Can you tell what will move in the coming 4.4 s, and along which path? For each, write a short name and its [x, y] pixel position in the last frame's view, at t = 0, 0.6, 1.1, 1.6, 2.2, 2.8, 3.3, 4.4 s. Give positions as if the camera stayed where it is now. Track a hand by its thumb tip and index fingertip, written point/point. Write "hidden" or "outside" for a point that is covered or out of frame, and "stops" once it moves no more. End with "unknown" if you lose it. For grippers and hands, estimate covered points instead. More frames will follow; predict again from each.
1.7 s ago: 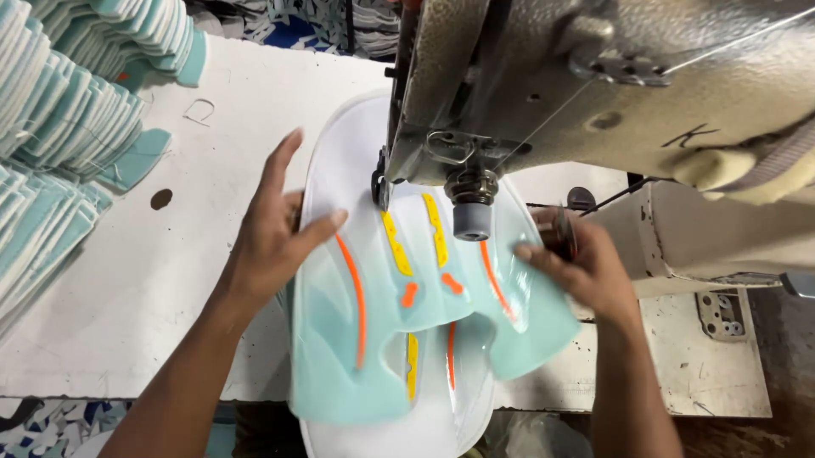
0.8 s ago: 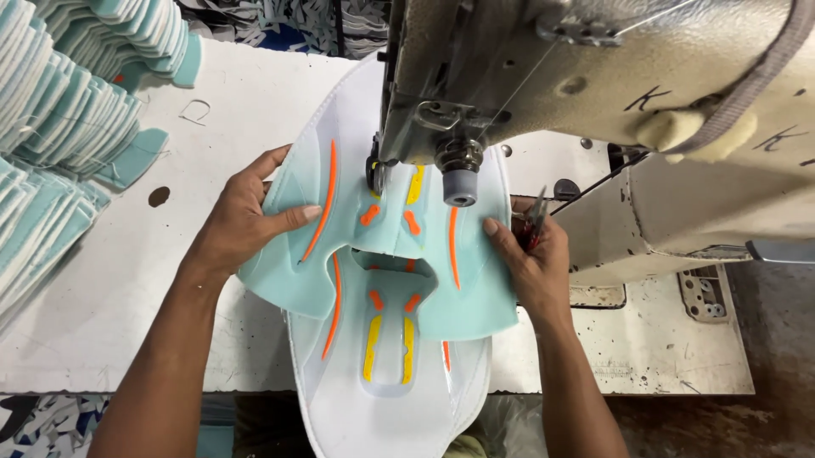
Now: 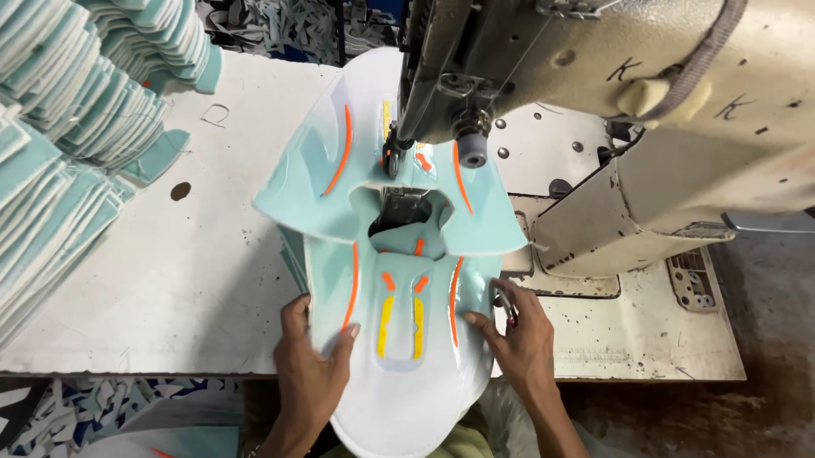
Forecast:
mint and white shoe upper: [392, 146] [392, 146] [392, 146] [392, 146] [369, 124] [362, 11] [337, 32] hidden
mint and white shoe upper: [401, 327] [406, 245] [392, 237] [401, 207] [398, 188] [398, 188] [406, 213] [410, 164]
red thread snips: [506, 303] [538, 260] [529, 252] [531, 216] [515, 174] [519, 198] [521, 218] [512, 182]
left hand: [352, 333]/[306, 297] [340, 246]/[335, 230] [339, 222]/[329, 194] [347, 200]/[337, 179] [293, 132]/[299, 139] [329, 32]/[307, 10] [359, 285]/[336, 221] [365, 203]/[362, 162]
right hand: [468, 316]/[499, 282] [491, 265]/[524, 242] [475, 248]/[490, 223] [481, 214]/[496, 191] [499, 194]/[510, 166] [419, 116]/[424, 97] [488, 228]/[487, 194] [476, 190]/[477, 172]

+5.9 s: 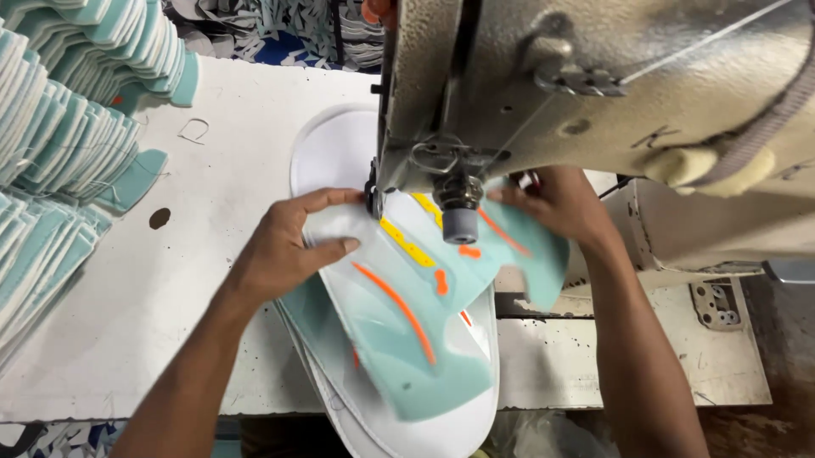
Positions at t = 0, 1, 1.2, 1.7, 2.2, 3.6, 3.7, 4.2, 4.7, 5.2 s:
mint and white shoe upper: [420, 232] [395, 211] [395, 198] [373, 170] [373, 170] [373, 170] [373, 170] [354, 147] [365, 48] [367, 32]
mint and white shoe upper: [452, 343] [452, 343] [452, 343] [413, 340] [438, 457] [399, 256] [401, 254] [396, 228] stops
red thread snips: [527, 182] [537, 238] [544, 212] [507, 345] hidden [525, 297] [524, 289] [524, 259] hidden hidden
left hand: [353, 242]/[357, 192] [320, 217]/[304, 163] [302, 205]/[289, 162] [352, 367]/[293, 318] outside [336, 236]/[323, 203] [326, 229]/[303, 188] [271, 141]/[285, 141] [319, 58]/[287, 8] [334, 34]/outside
right hand: [494, 195]/[500, 182] [490, 237]/[500, 228] [501, 214]/[508, 210] [470, 351]/[500, 327] outside/[567, 424] [477, 288]/[501, 249] [477, 281]/[500, 242] [494, 269]/[514, 221] [461, 139]/[464, 140] [424, 142]/[423, 128]

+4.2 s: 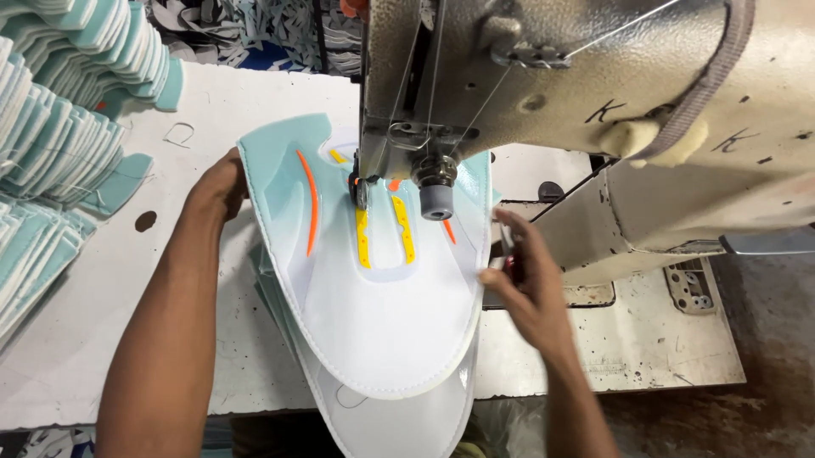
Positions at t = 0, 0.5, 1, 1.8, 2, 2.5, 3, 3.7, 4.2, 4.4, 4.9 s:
mint and white shoe upper: [344, 155] [351, 60] [352, 45] hidden hidden hidden hidden hidden hidden hidden hidden
mint and white shoe upper: [383, 237] [383, 237] [383, 237] [383, 237] [397, 246] [387, 225] [395, 212] [404, 225] [412, 216] [411, 223] [388, 267]
red thread snips: [511, 254] hidden hidden [528, 252] [542, 254] [505, 235] [506, 215] [439, 343] [517, 255] [521, 264] [530, 283]
left hand: [263, 152]/[276, 152] [308, 71]/[276, 25] [322, 48]/[288, 8] [256, 242]/[206, 196] [364, 321]/[338, 260] [357, 284]/[337, 236] [356, 253]/[338, 207] [345, 303]/[290, 245] [370, 264]/[347, 218] [354, 254]/[342, 206] [322, 274]/[283, 206]
right hand: [482, 265]/[499, 219] [446, 143]/[449, 145] [411, 147]/[409, 134] [495, 249]/[509, 202] [499, 269]/[519, 201] [463, 249]/[462, 216] [471, 228]/[475, 201] [408, 331]/[401, 310] [496, 254]/[486, 242] [486, 159]/[500, 154] [485, 293]/[488, 267]

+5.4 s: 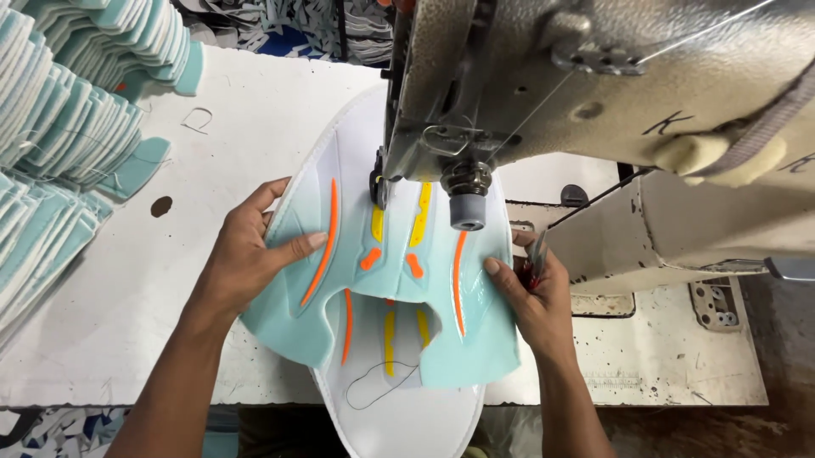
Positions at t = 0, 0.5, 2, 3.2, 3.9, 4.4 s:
mint and white shoe upper: [399, 216] [399, 184] [384, 140] [384, 140] [370, 40] [365, 6]
mint and white shoe upper: [405, 343] [405, 343] [404, 297] [406, 242] [401, 217] [401, 217]
red thread snips: [535, 262] [542, 210] [523, 323] [526, 246] hidden hidden
left hand: [324, 240]/[310, 190] [310, 196]/[293, 153] [344, 267]/[342, 243] [278, 192]/[262, 154] [306, 58]/[311, 50] [348, 30]/[335, 10]
right hand: [488, 261]/[495, 240] [503, 213]/[500, 200] [466, 325]/[481, 287] [476, 249]/[491, 215] [462, 162]/[469, 160] [410, 155]/[400, 117]

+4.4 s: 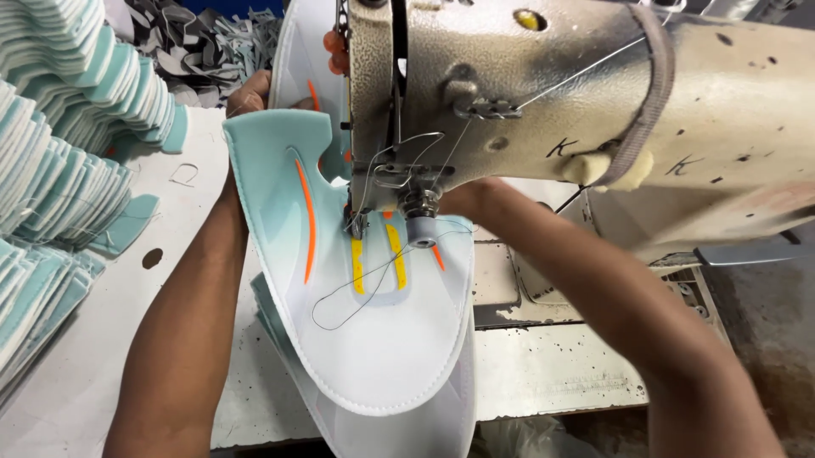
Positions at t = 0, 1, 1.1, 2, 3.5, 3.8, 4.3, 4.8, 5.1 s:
red thread snips: hidden [485, 250] [485, 249] [527, 265] [489, 247] [481, 234] [485, 268] [408, 373] [509, 354]
left hand: [314, 101]/[300, 84] [343, 327]/[324, 283] [343, 325]/[324, 286] unknown
right hand: [380, 205]/[368, 171] [440, 263]/[444, 233] [441, 263]/[446, 233] [478, 255]/[487, 228] [444, 264]/[445, 239] [440, 253]/[443, 226] [441, 283]/[440, 256] [386, 360]/[386, 317] [480, 336]/[467, 317]

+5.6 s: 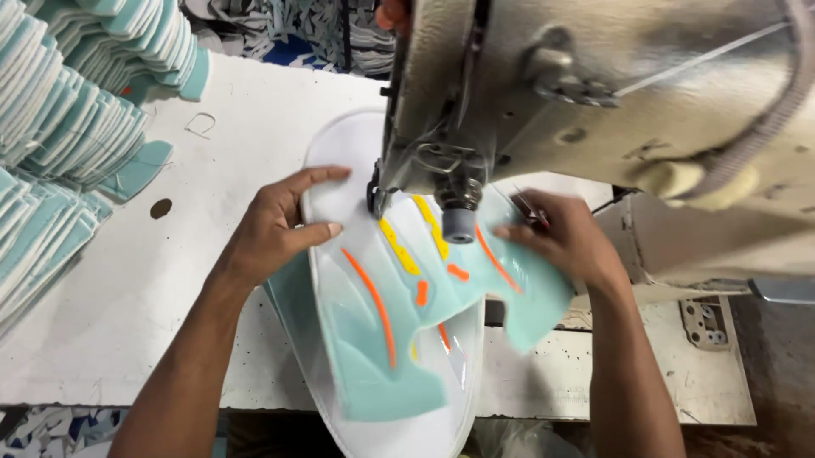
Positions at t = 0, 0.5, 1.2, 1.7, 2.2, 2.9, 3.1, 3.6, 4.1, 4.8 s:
mint and white shoe upper: [418, 237] [386, 246] [398, 197] [387, 188] [387, 188] [387, 188] [387, 188] [387, 188] [387, 188] [366, 60]
mint and white shoe upper: [433, 354] [433, 354] [433, 354] [404, 344] [440, 429] [390, 321] [391, 305] [395, 259] [398, 246] [398, 224]
red thread snips: [531, 214] [518, 302] [526, 225] [508, 355] [512, 350] [521, 342] [518, 324] [516, 276] [517, 251] hidden
left hand: [336, 231]/[342, 172] [302, 268]/[298, 223] [316, 202]/[307, 161] [347, 369]/[302, 325] outside/[326, 411] [329, 301]/[325, 272] [330, 282]/[327, 252] [335, 236]/[328, 206] [265, 191]/[234, 165] [297, 84]/[294, 54]
right hand: [499, 234]/[518, 216] [478, 301]/[483, 273] [487, 229]/[488, 211] [477, 349]/[496, 322] [500, 397]/[518, 339] [469, 333]/[489, 293] [469, 315]/[486, 280] [470, 269]/[477, 244] [470, 245]/[476, 228] [472, 156]/[477, 154]

